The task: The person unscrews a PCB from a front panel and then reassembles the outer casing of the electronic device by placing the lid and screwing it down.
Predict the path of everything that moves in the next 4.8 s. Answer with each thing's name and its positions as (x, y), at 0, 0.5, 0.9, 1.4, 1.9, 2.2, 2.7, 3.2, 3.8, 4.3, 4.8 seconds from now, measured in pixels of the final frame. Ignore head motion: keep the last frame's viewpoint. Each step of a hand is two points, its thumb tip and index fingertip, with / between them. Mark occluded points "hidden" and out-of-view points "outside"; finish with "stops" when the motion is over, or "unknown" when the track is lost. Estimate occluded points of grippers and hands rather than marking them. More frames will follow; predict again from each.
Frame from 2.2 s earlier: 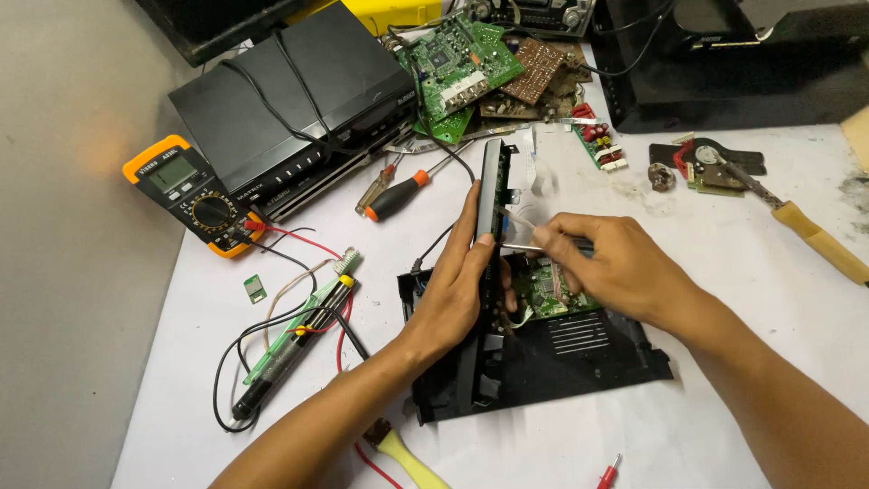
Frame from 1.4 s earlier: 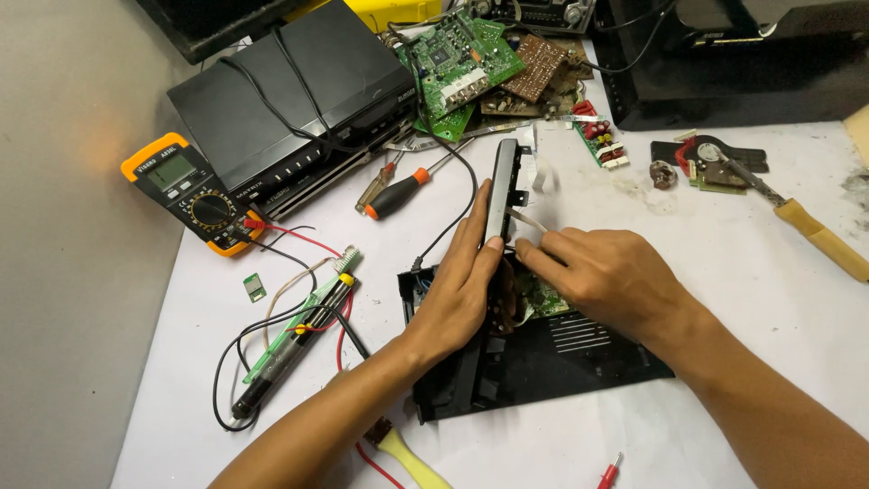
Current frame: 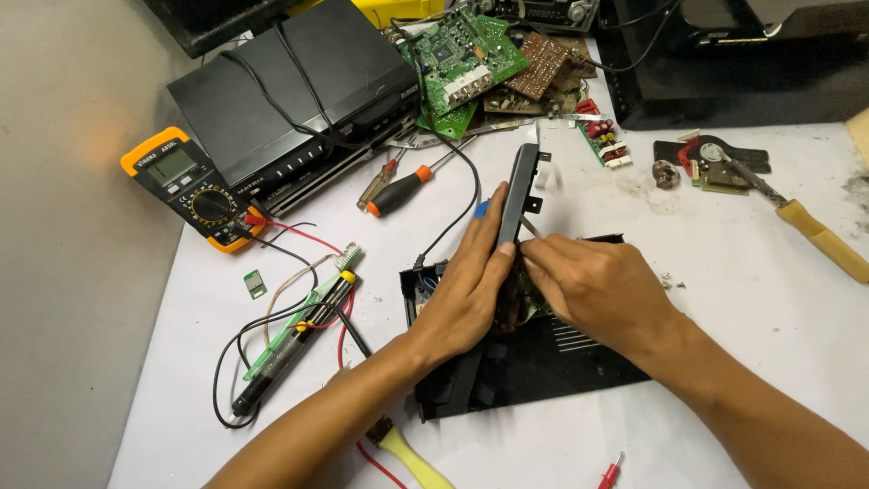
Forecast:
black front panel with green PCB: (500, 265) (496, 263) (507, 267) (503, 266) (501, 263) (507, 266) (510, 267) (486, 263) (485, 253) stops
black-handled screwdriver: (554, 253) (556, 244) (563, 259) (562, 251) (557, 247) (561, 257) (566, 260) (722, 237) (727, 296) (718, 296) (716, 297)
left hand: (507, 241)/(506, 175) (511, 243)/(507, 176) (511, 249)/(509, 184) (509, 250)/(506, 179) (511, 248)/(508, 176) (510, 253)/(507, 185) (514, 251)/(512, 183) (485, 224)/(468, 171) (471, 221)/(464, 174) (473, 221)/(468, 178) (472, 221)/(473, 179)
right hand: (531, 255)/(526, 256) (535, 253)/(529, 248) (539, 260)/(530, 267) (528, 258)/(530, 257) (528, 257)/(541, 259) (536, 257)/(525, 253) (529, 260)/(521, 280) (678, 233)/(674, 237) (695, 293)/(695, 288) (697, 291)/(678, 282) (687, 289)/(681, 282)

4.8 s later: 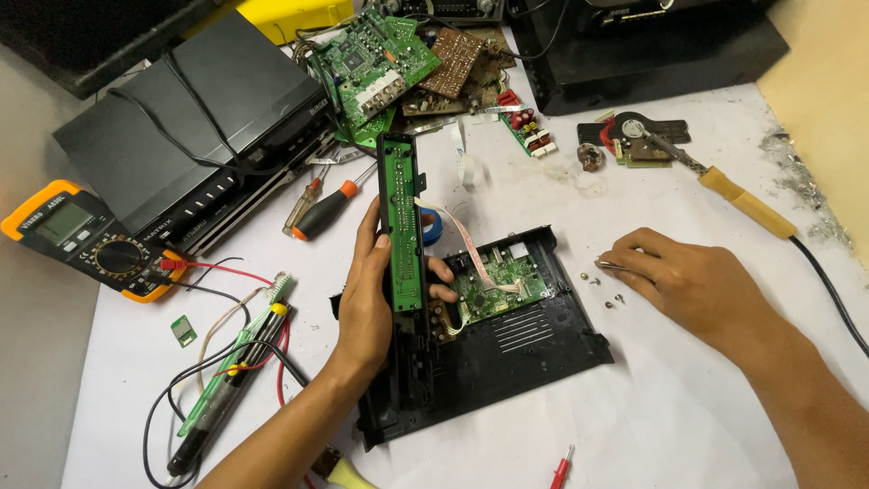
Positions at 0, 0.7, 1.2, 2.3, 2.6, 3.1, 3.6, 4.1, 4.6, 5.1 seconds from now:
black-handled screwdriver: (646, 274) (592, 296) (455, 298) (451, 298) (452, 304) (450, 309) (449, 310) (448, 312) (459, 305) (460, 296)
small silver screw: (596, 264) (531, 306) (405, 292) (408, 288) (402, 300) (402, 308) (400, 306) (399, 312) (405, 306) (411, 300)
right hand: (619, 270)/(613, 264) (561, 304)/(556, 290) (418, 311)/(406, 287) (413, 306)/(405, 283) (412, 305)/(403, 289) (416, 304)/(409, 290) (414, 305)/(407, 291) (417, 305)/(408, 292) (413, 299)/(412, 275) (458, 302)/(429, 286)

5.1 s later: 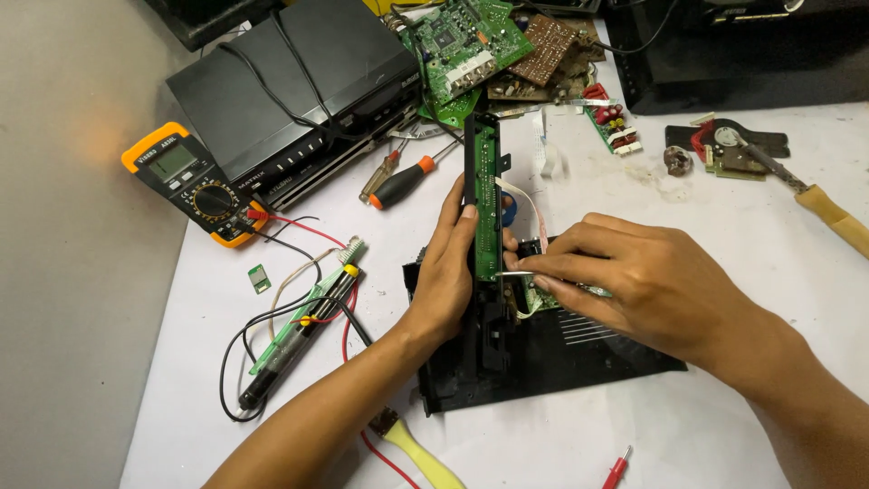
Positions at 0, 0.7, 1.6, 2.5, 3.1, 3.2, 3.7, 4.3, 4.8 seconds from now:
left hand: (469, 207)/(478, 170) (471, 208)/(478, 168) (476, 211)/(473, 168) (477, 211)/(470, 164) (476, 211)/(464, 158) stops
right hand: (546, 282)/(519, 262) (524, 285)/(508, 270) (511, 310)/(499, 243) (520, 289)/(522, 256) (526, 295)/(514, 266) (549, 297)/(528, 270) (535, 296)/(529, 273) (519, 291)/(518, 262) (519, 292)/(524, 264)

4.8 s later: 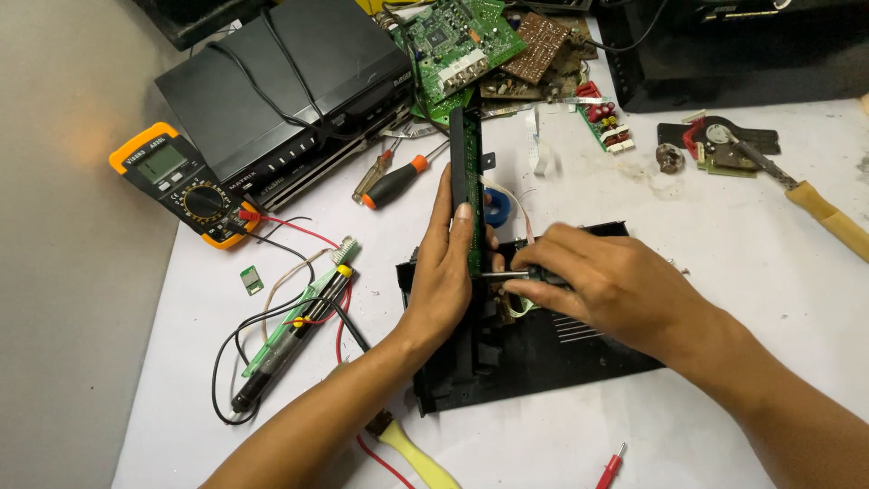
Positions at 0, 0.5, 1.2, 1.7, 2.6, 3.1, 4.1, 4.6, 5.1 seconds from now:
black front panel with green PCB: (472, 244) (474, 245) (473, 245) (474, 245) (479, 247) (474, 248) (430, 270) (393, 283) (378, 289)
black device chassis with circuit boards: (532, 321) (532, 321) (532, 321) (532, 321) (532, 321) (532, 321) (546, 321) (548, 325) (594, 302)
black-handled screwdriver: (535, 274) (533, 268) (537, 272) (539, 280) (536, 287) (576, 274) (784, 387) stops
left hand: (465, 203)/(459, 155) (466, 204)/(459, 155) (465, 204)/(460, 156) (466, 206)/(459, 156) (472, 210)/(465, 158) (465, 206)/(458, 161) (402, 216)/(398, 156) (363, 239)/(394, 191) (341, 257)/(382, 191)
right hand: (513, 290)/(518, 262) (514, 288)/(522, 256) (518, 289)/(514, 256) (508, 294)/(501, 262) (507, 287)/(497, 274) (565, 274)/(540, 250) (609, 266)/(604, 223) (580, 249)/(577, 242) (681, 233)/(678, 241)

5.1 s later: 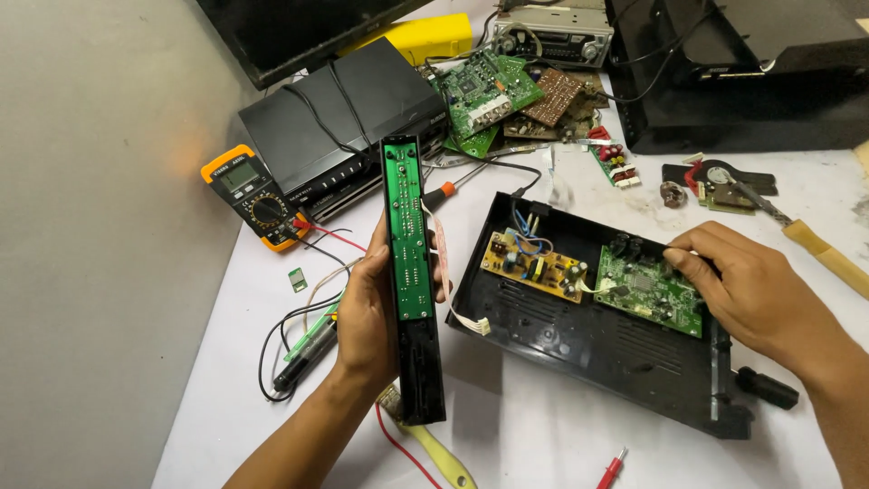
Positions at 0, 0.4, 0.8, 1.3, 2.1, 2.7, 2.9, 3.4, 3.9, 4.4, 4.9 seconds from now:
black front panel with green PCB: (413, 277) (389, 269) (441, 297) (472, 313) (470, 305) (468, 303) stops
black device chassis with circuit boards: (597, 312) (569, 280) (547, 256) (545, 254) (540, 254) (533, 253) (531, 252) stops
left hand: (387, 248)/(421, 201) (355, 253)/(354, 199) (419, 280)/(418, 226) (464, 294)/(439, 231) (461, 298)/(430, 228) (469, 294)/(417, 225) (472, 292)/(414, 224) (472, 290)/(412, 228) (469, 285)/(408, 224) stops
right hand: (674, 254)/(675, 264) (656, 263)/(643, 245) (631, 275)/(621, 239) (627, 278)/(621, 242) (625, 279)/(619, 242) (623, 281)/(617, 242) (621, 280)/(617, 241) (624, 278)/(618, 241) (624, 278)/(617, 239) (620, 283)/(613, 243) (626, 279)/(617, 240)

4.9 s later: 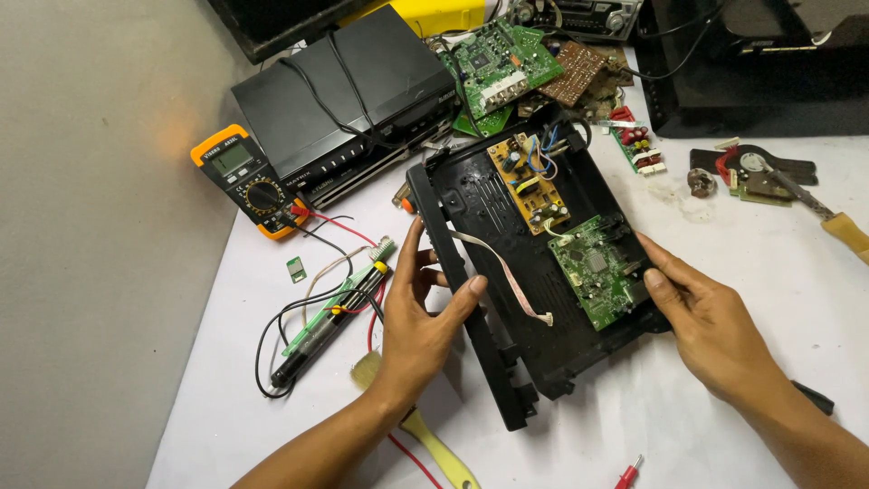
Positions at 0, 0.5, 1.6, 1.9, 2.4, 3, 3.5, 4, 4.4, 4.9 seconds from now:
black front panel with green PCB: (470, 299) (465, 295) (456, 282) stops
left hand: (478, 280)/(417, 215) (470, 270)/(415, 215) (452, 252)/(422, 216) (448, 250)/(421, 217) (443, 252)/(414, 218) stops

